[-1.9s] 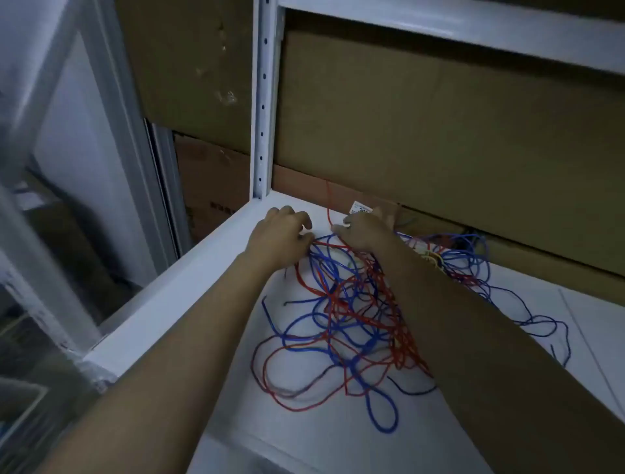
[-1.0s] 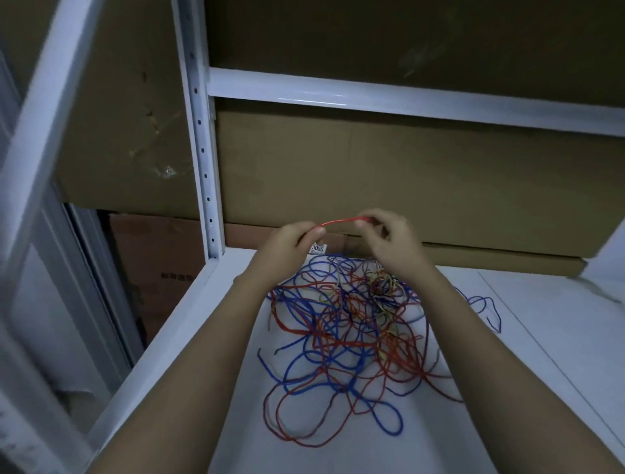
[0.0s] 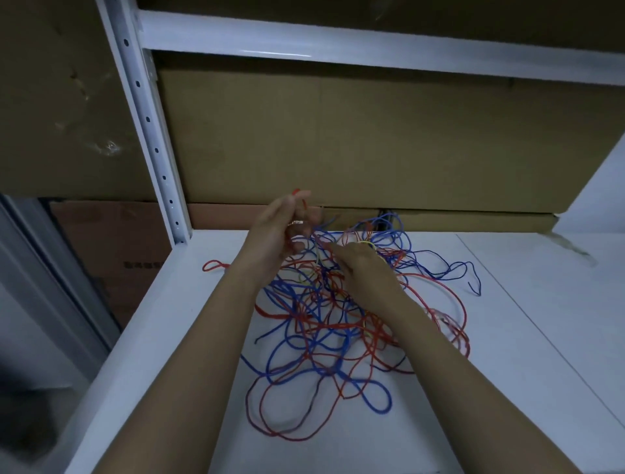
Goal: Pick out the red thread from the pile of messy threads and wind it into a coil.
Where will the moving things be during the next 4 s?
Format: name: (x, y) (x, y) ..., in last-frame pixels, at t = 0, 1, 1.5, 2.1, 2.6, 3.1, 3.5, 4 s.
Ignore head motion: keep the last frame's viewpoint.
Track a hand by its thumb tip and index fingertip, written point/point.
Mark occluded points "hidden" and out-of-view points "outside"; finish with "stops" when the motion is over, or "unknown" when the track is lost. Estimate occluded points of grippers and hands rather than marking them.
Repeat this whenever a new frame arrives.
red thread: (297, 193) (302, 213) (307, 214) (316, 223) (301, 219) (315, 303) (369, 265) (378, 185)
tangled pile of blue, red and yellow threads: (332, 305) (332, 305) (332, 305) (332, 305) (332, 305) (338, 317) (353, 303) (363, 308)
left hand: (292, 196)/(311, 196) (304, 217)/(312, 227) (316, 218)/(315, 245) (306, 217)/(314, 235) (305, 219)/(313, 222) (348, 310)/(317, 333) (347, 282)/(343, 332) (345, 222)/(330, 265)
right hand: (342, 256)/(323, 234) (331, 252)/(324, 247) (354, 208)/(349, 211) (321, 229)/(315, 248) (333, 280)/(320, 273) (354, 303)/(360, 302) (401, 251)/(401, 267) (427, 155)/(422, 145)

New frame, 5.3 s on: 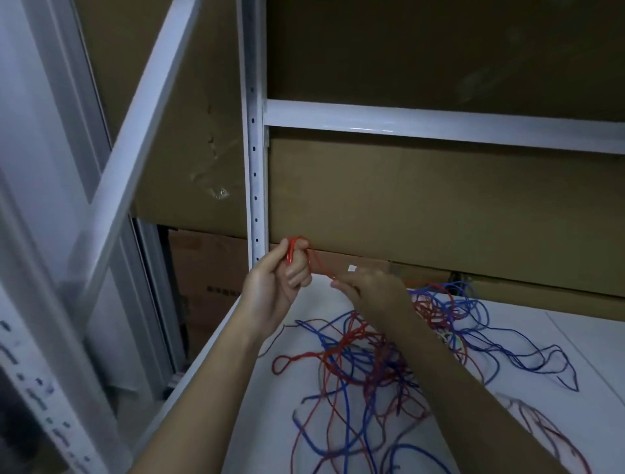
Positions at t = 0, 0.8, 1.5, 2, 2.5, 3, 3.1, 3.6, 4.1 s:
red thread: (292, 249) (344, 268) (413, 196) (361, 347) (357, 330) (410, 249) (421, 241) (414, 217) (354, 225)
tangled pile of blue, red and yellow threads: (366, 360) (366, 360) (419, 341) (399, 363) (384, 339) (414, 346) (422, 342) (414, 347) (414, 347)
left hand: (289, 238)/(312, 246) (362, 267)/(336, 284) (373, 228)/(368, 257) (400, 411)/(363, 350) (368, 383)/(354, 336) (398, 274)/(387, 291) (406, 257)/(397, 276) (384, 215)/(385, 242) (341, 210)/(354, 232)
right hand: (334, 276)/(334, 278) (387, 261)/(401, 280) (466, 202)/(460, 204) (396, 403)/(412, 317) (407, 362)/(403, 314) (482, 238)/(469, 235) (498, 217)/(492, 211) (462, 286)/(462, 299) (416, 291)/(408, 280)

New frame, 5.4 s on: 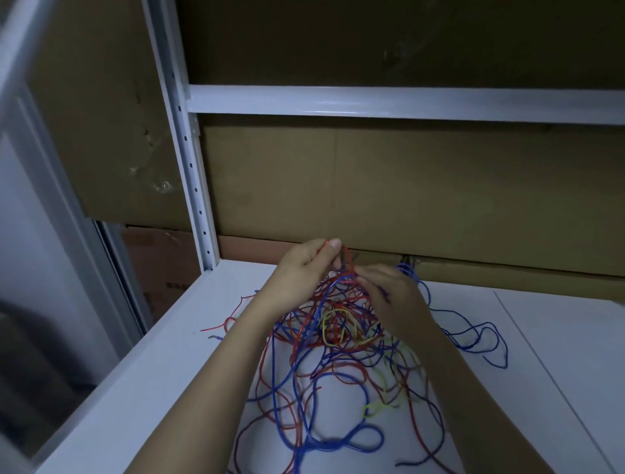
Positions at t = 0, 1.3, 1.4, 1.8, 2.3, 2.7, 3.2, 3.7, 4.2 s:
red thread: (344, 251) (306, 237) (302, 238) (272, 228) (271, 219) (269, 220) (266, 213) (275, 169) (265, 158)
left hand: (337, 237)/(336, 269) (264, 215)/(272, 243) (258, 214)/(267, 242) (232, 205)/(249, 231) (226, 205)/(242, 230) (225, 210)/(243, 232) (239, 190)/(252, 215) (226, 165)/(247, 195) (230, 164)/(249, 200)
right hand: (362, 278)/(353, 267) (359, 211)/(346, 211) (351, 227)/(345, 233) (324, 263)/(333, 206) (343, 245)/(336, 245) (335, 246)/(329, 241) (328, 269)/(314, 274) (353, 190)/(343, 187) (305, 136)/(297, 143)

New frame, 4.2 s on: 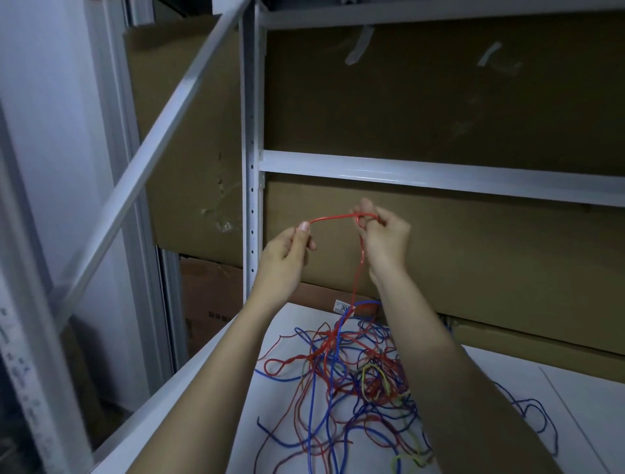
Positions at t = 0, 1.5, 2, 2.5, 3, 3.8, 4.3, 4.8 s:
red thread: (327, 218) (271, 211) (322, 260) (291, 254) (294, 241) (289, 239) (280, 249) (336, 294)
left hand: (302, 221)/(312, 250) (276, 210)/(285, 215) (329, 260)/(332, 278) (281, 233)/(284, 260) (284, 223)/(294, 250) (276, 219)/(285, 242) (284, 249)/(300, 250) (334, 285)/(326, 317)
right hand: (360, 202)/(353, 206) (295, 289)/(307, 296) (337, 262)/(335, 258) (338, 310)/(356, 325) (371, 227)/(369, 240) (360, 243)/(354, 248) (323, 331)/(317, 322) (332, 296)/(340, 291)

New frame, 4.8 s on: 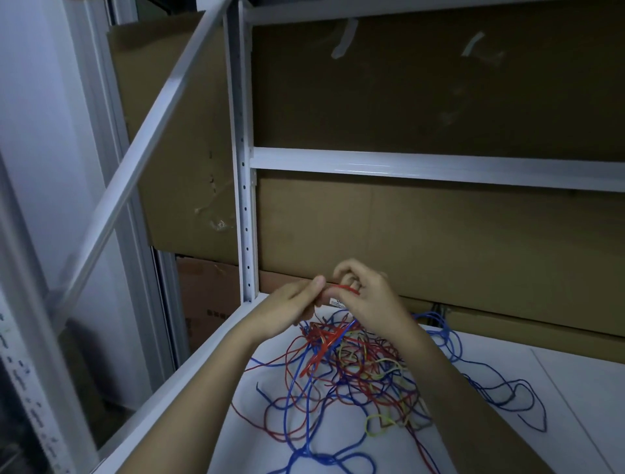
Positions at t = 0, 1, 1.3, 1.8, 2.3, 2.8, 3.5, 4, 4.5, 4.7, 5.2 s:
red thread: (328, 286) (301, 257) (298, 275) (300, 273) (300, 265) (300, 266) (281, 237) (317, 268) (283, 248) (303, 257) (321, 304)
tangled pile of blue, red and yellow threads: (347, 369) (347, 369) (348, 356) (353, 347) (355, 346) (367, 342) (347, 355) stops
left hand: (326, 278)/(320, 309) (309, 249)/(310, 276) (327, 276)/(315, 288) (310, 278)/(303, 282) (307, 270)/(302, 273) (323, 269)/(302, 280) (290, 233)/(302, 236) (335, 266)/(327, 284) (293, 244)/(300, 237) (316, 262)/(320, 261) (345, 315)/(321, 319)
right hand: (325, 289)/(333, 284) (332, 279)/(337, 283) (333, 252)/(336, 260) (366, 243)/(365, 252) (358, 302)/(356, 294) (377, 245)/(373, 241) (320, 311)/(316, 304) (392, 235)/(384, 241) (310, 318)/(313, 317) (315, 316)/(321, 319) (334, 318)/(337, 289)

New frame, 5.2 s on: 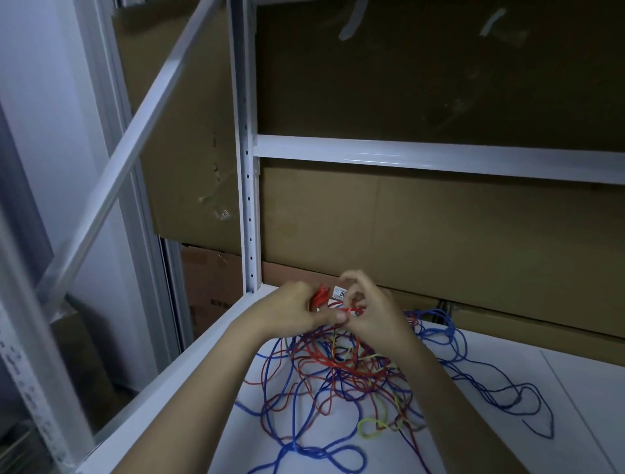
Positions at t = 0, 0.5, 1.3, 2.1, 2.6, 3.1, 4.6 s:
red thread: (319, 297) (311, 275) (270, 253) (290, 233) (302, 247) (337, 237) (336, 235)
left hand: (344, 310)/(319, 313) (329, 281)/(309, 292) (280, 251)/(266, 267) (302, 230)/(286, 250) (318, 243)/(300, 262) (322, 214)/(330, 242) (354, 232)/(335, 249)
right hand: (332, 312)/(336, 282) (344, 281)/(346, 288) (374, 286)/(368, 283) (370, 213)/(362, 224) (366, 186)/(358, 200) (359, 238)/(353, 239) (355, 262)/(361, 250)

